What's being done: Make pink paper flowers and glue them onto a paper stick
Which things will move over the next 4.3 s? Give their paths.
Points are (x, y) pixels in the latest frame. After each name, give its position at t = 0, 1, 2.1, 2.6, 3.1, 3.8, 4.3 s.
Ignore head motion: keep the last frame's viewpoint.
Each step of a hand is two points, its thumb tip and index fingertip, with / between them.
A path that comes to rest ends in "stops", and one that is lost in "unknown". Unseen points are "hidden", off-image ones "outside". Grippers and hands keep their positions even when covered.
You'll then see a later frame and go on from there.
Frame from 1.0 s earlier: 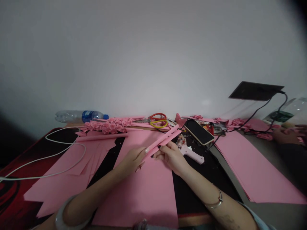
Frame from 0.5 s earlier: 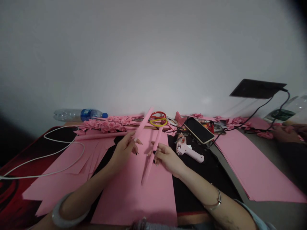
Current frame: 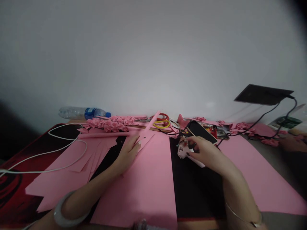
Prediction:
rolled pink paper stick: (147, 130) (153, 133) (154, 139) (156, 140) stops
hot glue gun: (187, 151) (180, 150) (181, 146) stops
left hand: (142, 143)/(143, 140) (144, 148)/(145, 153) (147, 153)/(147, 155) (148, 154)/(149, 156) stops
right hand: (188, 152)/(183, 142) (184, 160)/(178, 155) (175, 156)/(177, 161) (175, 154)/(172, 153) (175, 153)/(173, 153) (176, 153)/(173, 157) (176, 152)/(178, 163)

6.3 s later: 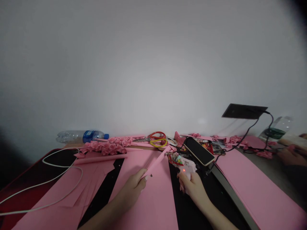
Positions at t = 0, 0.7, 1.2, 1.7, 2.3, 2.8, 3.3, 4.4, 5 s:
rolled pink paper stick: (155, 164) (156, 164) (156, 164) (156, 164) (156, 162) (156, 162) (156, 162) (156, 162) (151, 156)
left hand: (149, 177)/(150, 182) (148, 178)/(149, 184) (148, 178)/(149, 184) (148, 179)/(150, 183) (148, 177)/(149, 183) (149, 177)/(150, 182) (149, 177)/(152, 179) (148, 176)/(150, 180) (142, 171)/(144, 176)
right hand: (178, 171)/(179, 183) (178, 168)/(181, 183) (179, 167)/(184, 182) (180, 167)/(184, 181) (180, 168)/(183, 182) (176, 174)/(180, 186) (180, 167)/(181, 178) (178, 168)/(183, 182) (177, 170)/(177, 175)

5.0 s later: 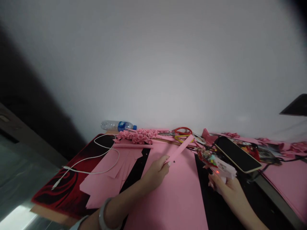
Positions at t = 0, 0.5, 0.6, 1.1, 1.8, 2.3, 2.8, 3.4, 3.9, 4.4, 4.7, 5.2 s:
hot glue gun: (217, 164) (221, 162) (221, 162) (218, 163) (216, 162) (212, 164) (216, 164) (209, 167) (216, 164) (210, 167) (206, 168) (210, 168)
left hand: (170, 163)/(171, 168) (168, 162)/(169, 169) (167, 162)/(167, 170) (166, 164)/(165, 173) (167, 163)/(166, 173) (168, 163)/(169, 172) stops
right hand: (209, 171)/(207, 175) (212, 168)/(208, 166) (211, 168)/(207, 166) (209, 169)/(206, 169) (208, 169)/(206, 172) (205, 170)/(207, 178) (208, 170)/(205, 168) (203, 175)/(204, 178) (208, 171)/(206, 169) (204, 174)/(205, 178) (202, 177)/(201, 176) (204, 177)/(202, 175)

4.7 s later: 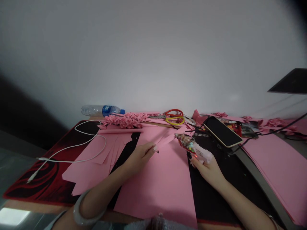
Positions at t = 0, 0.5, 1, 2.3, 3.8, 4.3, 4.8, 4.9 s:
hot glue gun: (194, 147) (197, 147) (191, 150) (199, 145) (200, 142) (197, 145) (195, 146) (195, 147)
right hand: (189, 156)/(188, 155) (191, 156)/(190, 154) (188, 158)/(185, 154) (192, 152)/(192, 151) (193, 149)/(193, 148) (191, 152)/(191, 153) (190, 154)/(192, 160) (191, 154)/(192, 161)

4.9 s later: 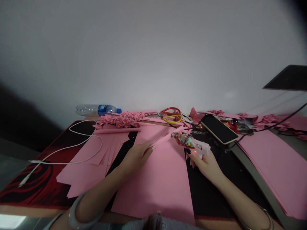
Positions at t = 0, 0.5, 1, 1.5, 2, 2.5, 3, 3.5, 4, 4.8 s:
hot glue gun: (192, 144) (196, 141) (198, 139) (200, 139) (192, 146) (191, 144) (192, 145) (195, 142) (197, 141) (199, 142)
right hand: (188, 152)/(190, 158) (190, 148)/(193, 160) (192, 147)/(194, 160) (193, 145)/(196, 159) (188, 154)/(189, 157) (188, 152)/(190, 156) (189, 153)/(188, 154) (191, 150)/(192, 154) (192, 148)/(192, 151) (192, 148)/(192, 150)

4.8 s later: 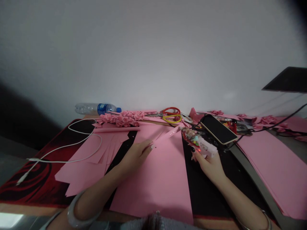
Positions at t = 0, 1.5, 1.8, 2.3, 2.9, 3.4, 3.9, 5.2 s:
hot glue gun: (199, 142) (200, 141) (204, 139) (204, 139) (193, 144) (193, 143) (190, 145) (194, 142)
right hand: (191, 148)/(191, 149) (192, 147)/(192, 146) (195, 145)/(194, 143) (195, 145)/(193, 144) (189, 152)/(189, 152) (189, 151)/(188, 150) (187, 153)/(187, 153) (190, 149)/(191, 153)

